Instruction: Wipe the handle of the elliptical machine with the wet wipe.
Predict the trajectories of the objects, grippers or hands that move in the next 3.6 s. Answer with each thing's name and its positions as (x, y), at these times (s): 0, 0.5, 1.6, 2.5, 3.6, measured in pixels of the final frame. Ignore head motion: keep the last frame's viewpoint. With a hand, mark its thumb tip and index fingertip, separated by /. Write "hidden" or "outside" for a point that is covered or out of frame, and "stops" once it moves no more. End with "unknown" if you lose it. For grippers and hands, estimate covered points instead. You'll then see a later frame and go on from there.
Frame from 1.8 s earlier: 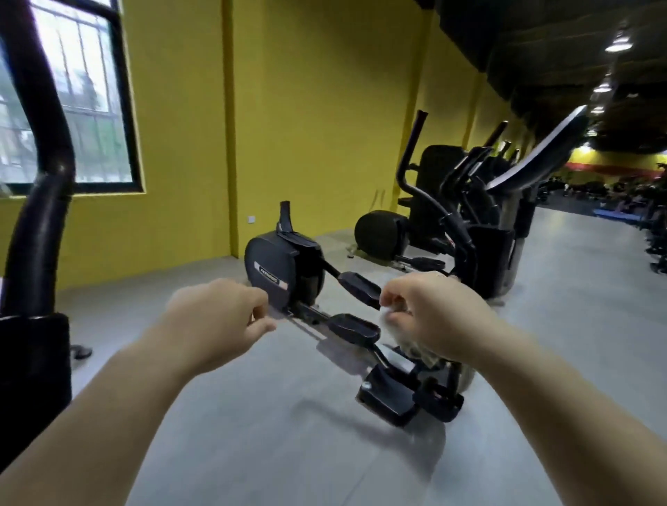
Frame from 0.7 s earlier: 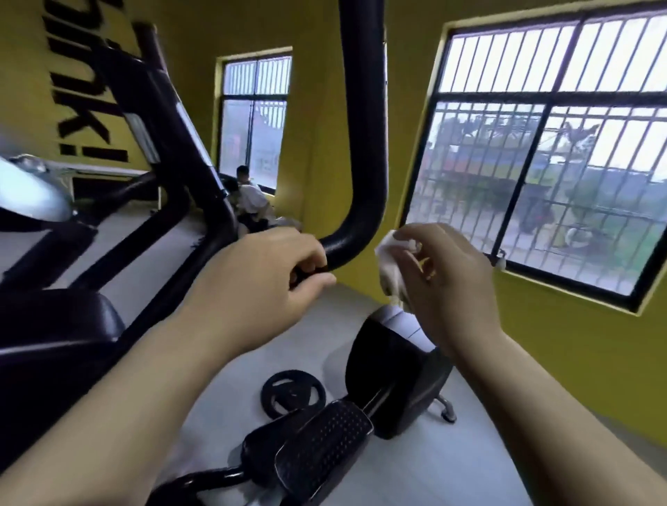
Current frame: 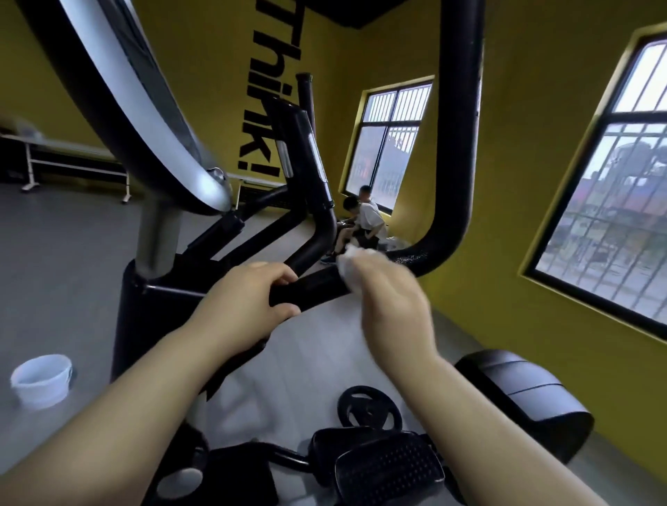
white wet wipe: (351, 265) (305, 280) (393, 288) (426, 279) (374, 305)
left hand: (300, 306)/(299, 276) (285, 323)/(279, 285) (301, 289)/(304, 260) (343, 285)/(331, 266) (387, 270)/(394, 245)
right hand: (354, 275)/(346, 259) (320, 285)/(304, 276) (411, 283)/(393, 285) (447, 289)/(435, 268) (385, 292)/(389, 271)

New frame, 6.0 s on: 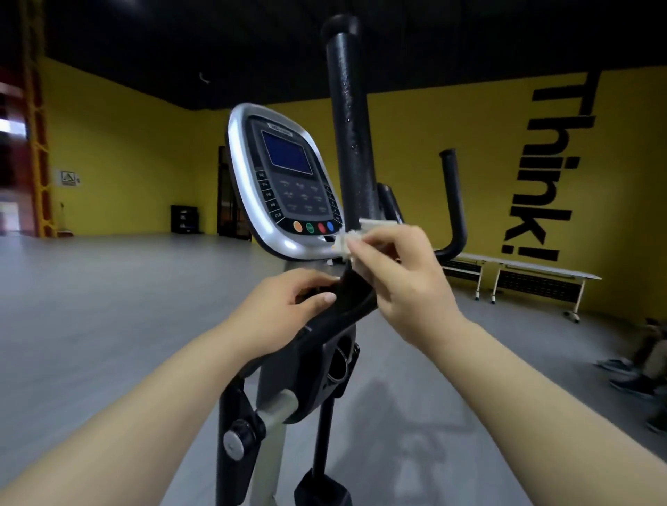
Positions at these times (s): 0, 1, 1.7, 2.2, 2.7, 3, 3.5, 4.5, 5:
white wet wipe: (360, 238) (346, 78) (364, 101) (374, 162) (376, 204) (351, 324) (353, 304) (311, 334) (362, 279)
left hand: (335, 295)/(346, 283) (358, 217)/(358, 223) (348, 162)/(346, 138) (355, 178)/(360, 155) (351, 213)/(347, 190) (357, 265)/(361, 256) (369, 285)/(362, 283) (346, 300)/(356, 299) (365, 285)/(364, 279)
right hand: (352, 250)/(350, 259) (357, 91)/(346, 82) (377, 117)/(361, 88) (384, 171)/(375, 149) (390, 214)/(379, 195) (364, 308)/(356, 300) (353, 310)/(355, 306) (319, 327)/(324, 330) (358, 289)/(365, 273)

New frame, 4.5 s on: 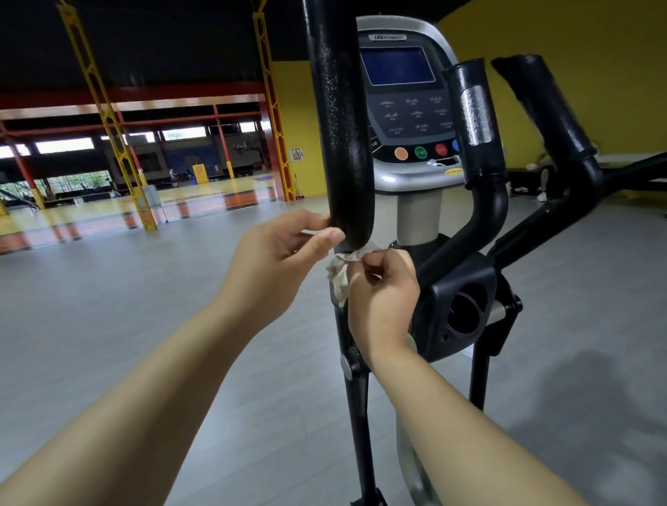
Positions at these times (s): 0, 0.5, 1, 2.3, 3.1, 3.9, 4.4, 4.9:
white wet wipe: (344, 271) (378, 203) (372, 218) (330, 16) outside outside outside outside
left hand: (342, 230)/(349, 228) (344, 209)/(355, 201) (351, 208)/(352, 208) (302, 111)/(315, 79) outside outside outside outside
right hand: (360, 265)/(356, 268) (382, 217)/(374, 194) (372, 218)/(348, 198) (330, 15)/outside outside outside outside outside

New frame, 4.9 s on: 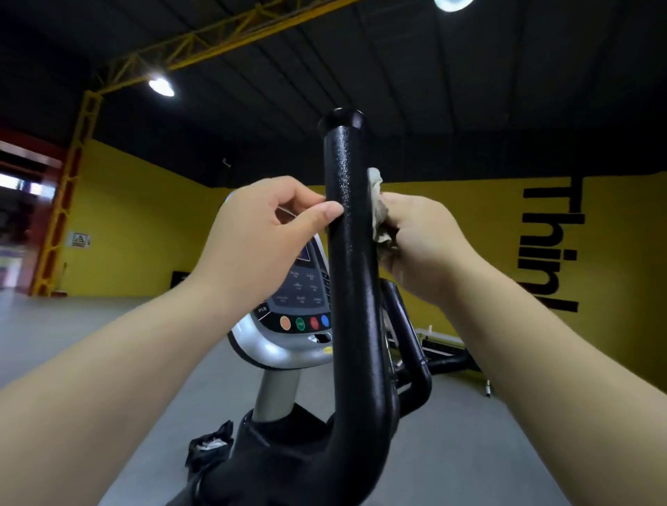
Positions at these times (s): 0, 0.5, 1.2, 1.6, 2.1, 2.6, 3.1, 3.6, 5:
white wet wipe: (377, 206) (358, 199) (327, 171) (328, 142) (339, 230) (344, 353) (325, 428) (333, 473) outside
left hand: (337, 197)/(335, 209) (319, 201)/(321, 206) (324, 131)/(330, 118) (327, 150)/(325, 130) (323, 163)/(328, 124) (330, 194)/(333, 156) (326, 249)/(339, 218) (256, 367)/(294, 381) outside
right hand: (364, 199)/(334, 207) (370, 208)/(358, 175) (322, 211)/(339, 204) (342, 172)/(339, 168) (326, 215)/(358, 227) (332, 361)/(357, 370) (310, 443)/(342, 453) (330, 435)/(363, 457) outside

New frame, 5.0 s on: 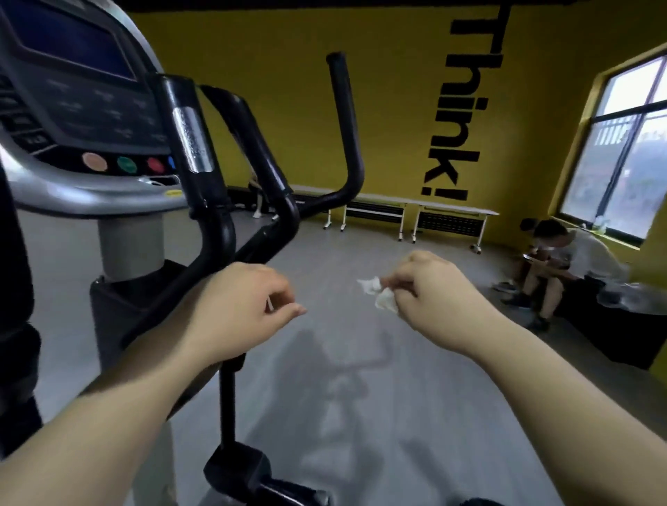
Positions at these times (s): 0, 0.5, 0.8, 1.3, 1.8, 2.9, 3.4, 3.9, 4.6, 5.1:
white wet wipe: (379, 293) (277, 217) (224, 101) (171, 116) (166, 89) (209, 152) (194, 114) (141, 98) (205, 223) (236, 205)
left hand: (308, 304)/(289, 312) (223, 222)/(219, 223) (201, 174)/(207, 156) (202, 178)/(203, 166) (202, 195)/(208, 185) (183, 188)/(192, 182) (189, 157)/(208, 145) (183, 179)/(188, 168) (188, 186)/(186, 172) (200, 192)/(183, 165)
right hand: (401, 285)/(379, 286) (304, 211)/(276, 199) (266, 114)/(241, 93) (202, 131)/(177, 112) (189, 101)/(168, 91) (232, 156)/(209, 125) (206, 115)/(196, 111) (159, 97)/(142, 100) (234, 228)/(206, 216) (241, 232)/(232, 204)

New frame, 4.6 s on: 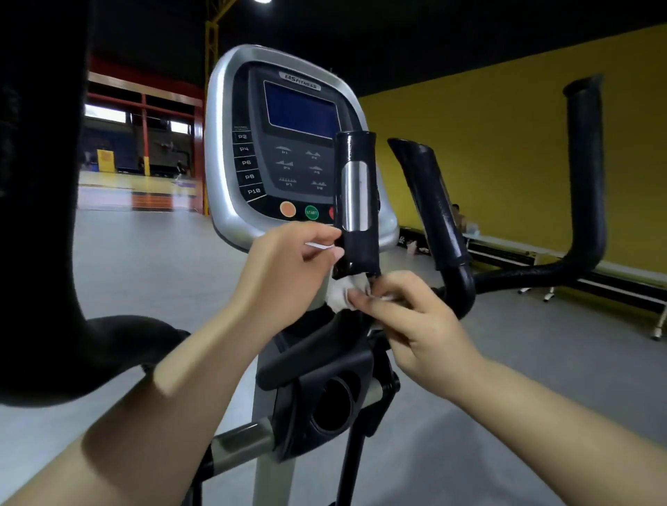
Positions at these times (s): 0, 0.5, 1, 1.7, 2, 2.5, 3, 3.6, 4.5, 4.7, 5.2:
white wet wipe: (347, 291) (390, 275) (382, 292) (385, 229) (363, 243) (327, 265) (331, 208) (318, 165) (380, 142) (382, 110) (384, 132)
left hand: (339, 247)/(344, 231) (350, 254)/(342, 223) (351, 253)/(348, 235) (359, 241)/(345, 207) (354, 244)/(366, 240) (322, 254)/(346, 246) (336, 211)/(357, 195) (330, 181)/(338, 166) (356, 159)/(378, 146) (357, 125)/(363, 131) (366, 129)/(383, 136)
right hand: (379, 304)/(350, 283) (389, 308)/(386, 272) (406, 293)/(390, 275) (356, 237)/(361, 220) (362, 237)/(349, 225) (391, 224)/(378, 202) (372, 229)/(368, 193) (371, 233)/(369, 198) (407, 205)/(402, 200) (408, 201)/(405, 204) (410, 211)/(408, 218)

